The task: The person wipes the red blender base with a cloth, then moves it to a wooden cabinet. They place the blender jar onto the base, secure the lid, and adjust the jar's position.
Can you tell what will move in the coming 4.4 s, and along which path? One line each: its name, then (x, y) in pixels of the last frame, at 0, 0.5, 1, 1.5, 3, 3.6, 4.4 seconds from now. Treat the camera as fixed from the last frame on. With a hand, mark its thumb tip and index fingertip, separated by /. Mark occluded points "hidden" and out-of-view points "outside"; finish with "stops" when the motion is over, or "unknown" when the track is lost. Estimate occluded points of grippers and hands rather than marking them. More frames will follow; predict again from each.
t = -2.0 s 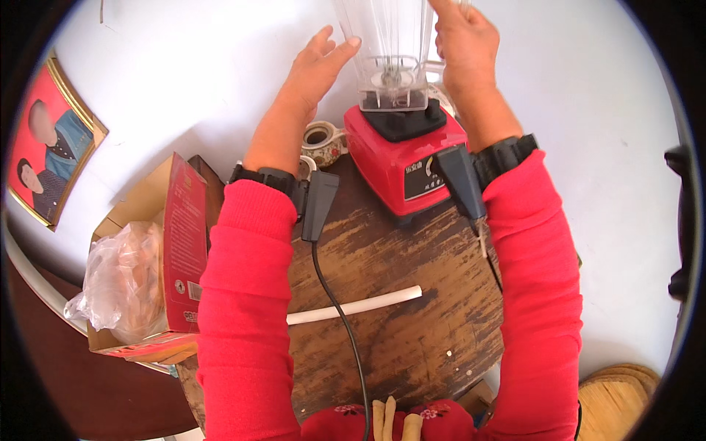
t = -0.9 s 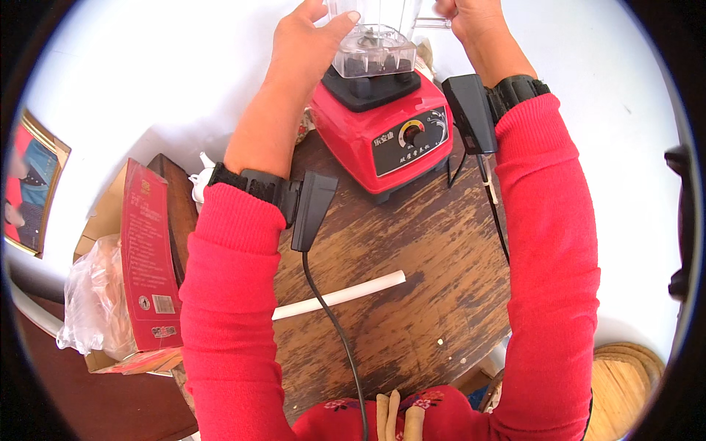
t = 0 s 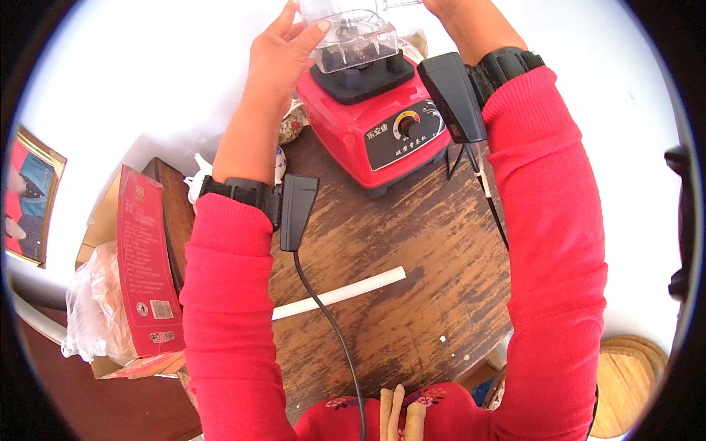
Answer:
clear blender jar with black lid: (350, 20) (349, 16) (362, 16) (357, 14) outside outside (292, 10)
left hand: (327, 25)/(292, 11) (331, 27)/(293, 10) (342, 22)/(305, 4) (314, 27)/(300, 18) (319, 180)/(346, 184) (291, 70)/(244, 45) (319, 57)/(266, 35)
right hand: outside outside outside outside outside/(462, 8) outside (398, 9)/(374, 5)

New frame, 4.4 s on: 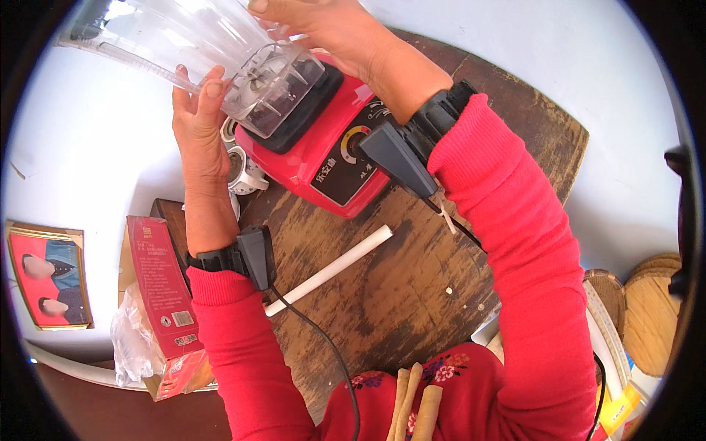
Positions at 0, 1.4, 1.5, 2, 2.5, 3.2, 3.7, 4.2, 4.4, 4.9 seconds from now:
clear blender jar with black lid: (199, 44) (217, 26) (217, 26) (221, 21) (227, 6) (223, 3) (228, 9) stops
red blender base: (318, 146) (318, 146) (318, 146) (331, 136) (329, 114) (320, 98) stops
black power cord: (411, 101) (411, 101) (411, 101) (411, 101) (411, 101) (411, 101) (411, 101) (422, 93) (418, 72) (422, 87)
left hand: (217, 77)/(189, 72) (252, 127)/(214, 118) (266, 153)/(235, 150) (295, 170)/(278, 158) (285, 139)/(277, 129) (276, 120)/(275, 114) (311, 210)/(296, 186) (314, 286)/(308, 268) (303, 292)/(298, 278) (302, 276)/(292, 262)
right hand: (253, 5)/(251, 7) (369, 53)/(370, 37) (413, 103)/(416, 86) (385, 157)/(422, 134) (373, 133)/(412, 113) (361, 115)/(402, 102) (427, 129)/(436, 119) (427, 117)/(437, 106) (433, 91)/(444, 81) (456, 83)/(469, 75)

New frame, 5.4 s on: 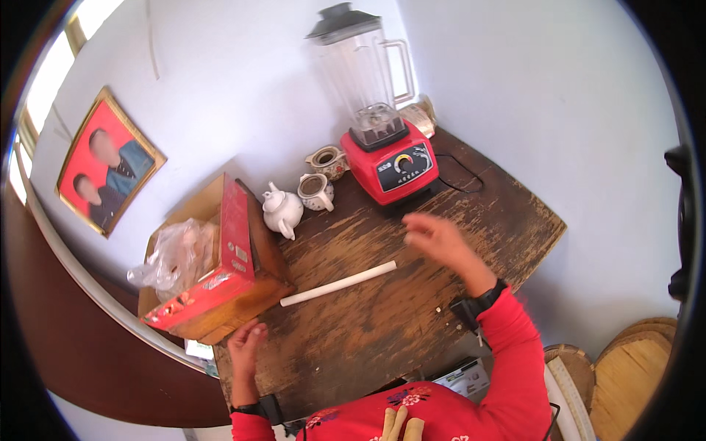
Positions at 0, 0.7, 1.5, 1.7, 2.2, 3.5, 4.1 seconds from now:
white tube: (339, 284) (309, 310) (342, 264) (338, 262) (306, 295) stops
left hand: (256, 328)/(255, 319) (218, 433)/(220, 428) outside outside outside outside outside
right hand: (411, 239)/(409, 219) (358, 299)/(351, 290) (365, 263)/(368, 256) (340, 254)/(344, 245) (345, 323)/(344, 307) (339, 353)/(342, 342) (333, 370)/(333, 359)

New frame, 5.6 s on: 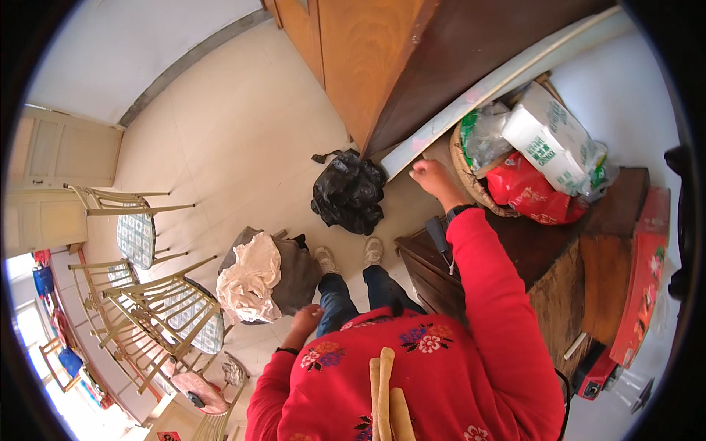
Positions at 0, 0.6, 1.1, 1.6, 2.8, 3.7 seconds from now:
black plastic bag: (349, 192) (349, 192) (349, 192) (344, 189) (305, 175) (326, 249)
left hand: (323, 310)/(319, 306) (356, 311)/(351, 301) (347, 300)/(342, 295) (347, 308)/(343, 302) (277, 242)/(241, 214) (283, 219)/(299, 205)
right hand: (409, 173)/(413, 170) (371, 244)/(374, 240) (334, 225)/(336, 217) (325, 199)/(331, 193) (294, 224)/(292, 216) (336, 248)/(309, 206)

